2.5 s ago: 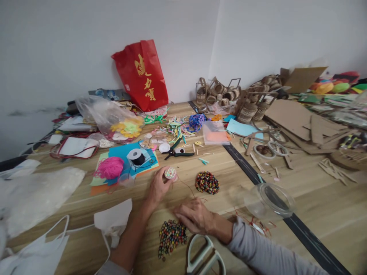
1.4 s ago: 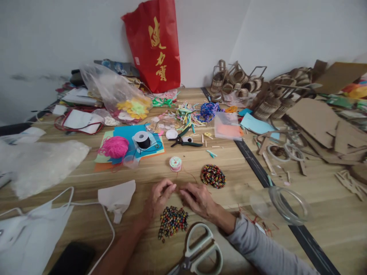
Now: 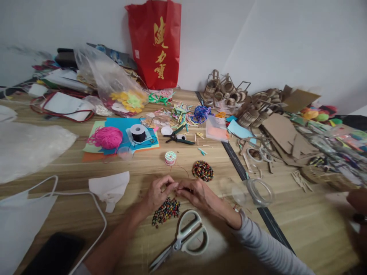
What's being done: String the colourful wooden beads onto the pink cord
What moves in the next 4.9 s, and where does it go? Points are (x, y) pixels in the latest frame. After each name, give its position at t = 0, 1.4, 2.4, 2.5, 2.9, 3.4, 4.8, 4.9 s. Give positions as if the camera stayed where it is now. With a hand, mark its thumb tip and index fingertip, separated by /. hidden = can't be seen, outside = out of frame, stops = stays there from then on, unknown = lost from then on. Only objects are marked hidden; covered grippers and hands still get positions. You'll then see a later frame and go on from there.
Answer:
thin pink cord: (181, 168) (182, 170) (183, 171) (182, 171) (182, 170) (176, 171) (171, 174) (171, 174)
left hand: (177, 184)/(173, 191) (178, 184)/(175, 190) (177, 182)/(175, 188) (177, 182)/(175, 188) (176, 181)/(175, 187) (174, 178)/(176, 177) stops
right hand: (178, 192)/(178, 197) (202, 189)/(196, 187) (210, 192)/(204, 189) unknown

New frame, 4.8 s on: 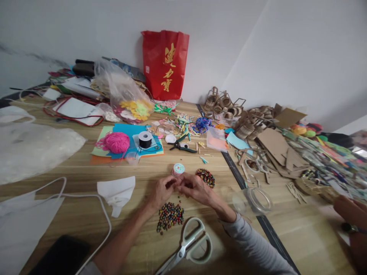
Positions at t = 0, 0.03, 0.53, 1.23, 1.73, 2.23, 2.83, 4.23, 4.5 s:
thin pink cord: (177, 180) (177, 180) (177, 178) (179, 177) (176, 178) (173, 176) (175, 177) (180, 178) (185, 177)
left hand: (178, 184)/(179, 185) (178, 183)/(179, 185) (178, 183)/(179, 187) (179, 187)/(180, 190) (183, 193)/(182, 197) (177, 192)/(181, 196) (175, 196)/(182, 196) (182, 190)/(180, 196) (183, 190)/(182, 187)
right hand: (178, 190)/(177, 189) (179, 192)/(178, 191) (185, 173)/(174, 163) (180, 169)/(176, 155) (179, 169)/(175, 159) (177, 198)/(171, 201) (177, 197)/(173, 203) (186, 177)/(184, 180) (192, 169)/(191, 173)

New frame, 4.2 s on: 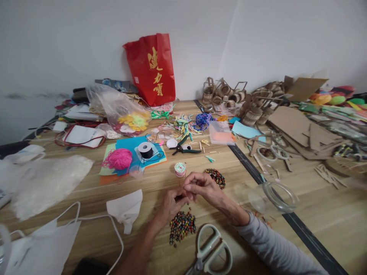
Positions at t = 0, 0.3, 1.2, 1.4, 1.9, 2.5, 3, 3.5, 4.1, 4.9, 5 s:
small wooden bead: (190, 209) (190, 209) (190, 209) (190, 209) (190, 209) (190, 209) (190, 209) (191, 208) (186, 195) stops
left hand: (189, 197)/(188, 203) (190, 197)/(190, 194) (182, 188)/(181, 191) (183, 188)/(182, 196) (186, 192)/(184, 199) (186, 194)/(184, 199) (185, 193)/(184, 198) (191, 208)/(193, 209) (185, 196)/(186, 196) (184, 194)/(184, 193) (184, 194)/(184, 193)
right hand: (185, 187)/(185, 189) (192, 176)/(192, 180) (193, 189)/(192, 193) (192, 192)/(191, 197) (190, 195)/(190, 198) (190, 195)/(190, 197) (191, 192)/(191, 196) (193, 189)/(193, 193) (191, 192)/(192, 196) (190, 195)/(191, 198) (190, 196)/(191, 199)

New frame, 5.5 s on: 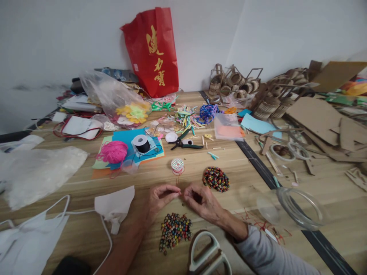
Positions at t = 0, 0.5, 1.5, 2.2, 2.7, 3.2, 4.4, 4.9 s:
small wooden bead: (183, 204) (183, 204) (183, 204) (183, 204) (183, 204) hidden (179, 193) (179, 193)
left hand: (179, 195)/(180, 193) (180, 196)/(181, 196) (182, 198)/(180, 201) (181, 195)/(179, 198) (180, 196)/(180, 197) (182, 205)/(185, 207) (178, 195)/(179, 193) (178, 194)/(179, 193)

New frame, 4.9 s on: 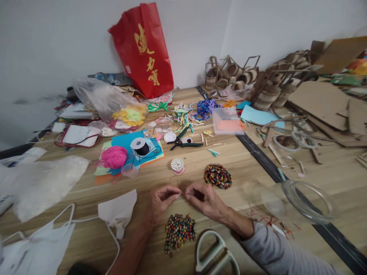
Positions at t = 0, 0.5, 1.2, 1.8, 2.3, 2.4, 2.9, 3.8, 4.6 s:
left hand: (179, 196)/(180, 194) (180, 196)/(181, 194) (181, 196)/(181, 195) (182, 197)/(183, 198) (183, 199)/(182, 199) (183, 199)/(182, 200) (183, 198)/(180, 202) (183, 197)/(180, 202) (190, 216)/(190, 219)
right hand: (187, 196)/(187, 200) (186, 196)/(186, 199) (186, 197)/(186, 200) (186, 198)/(187, 202) (186, 198)/(186, 202) (186, 198)/(186, 202) (186, 199)/(186, 202) (184, 200)/(185, 201) (189, 188)/(191, 192)

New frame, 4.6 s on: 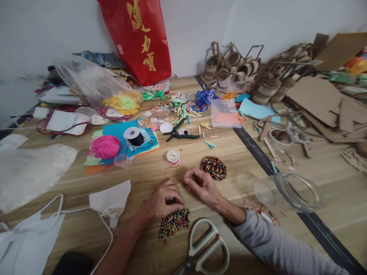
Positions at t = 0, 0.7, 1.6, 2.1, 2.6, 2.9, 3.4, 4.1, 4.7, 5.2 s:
small wooden bead: hidden (186, 208) (176, 186) (176, 186) (176, 186) (176, 186) (176, 186) (176, 186) (176, 186) (179, 188)
left hand: (185, 206)/(184, 209) (186, 209)/(187, 211) (174, 187)/(174, 186) (175, 189)/(175, 187) (175, 189)/(175, 187) (175, 189)/(175, 187) (176, 189)/(175, 187) (175, 189)/(175, 187) (176, 189)/(176, 187) (178, 191)/(178, 189)
right hand: (184, 179)/(186, 183) (185, 178)/(187, 181) (181, 185)/(183, 189) (181, 186)/(182, 190) (182, 186)/(182, 190) (182, 186)/(183, 190) (182, 186)/(183, 190) (181, 185)/(183, 190) (181, 187)/(181, 190) (179, 189)/(180, 192)

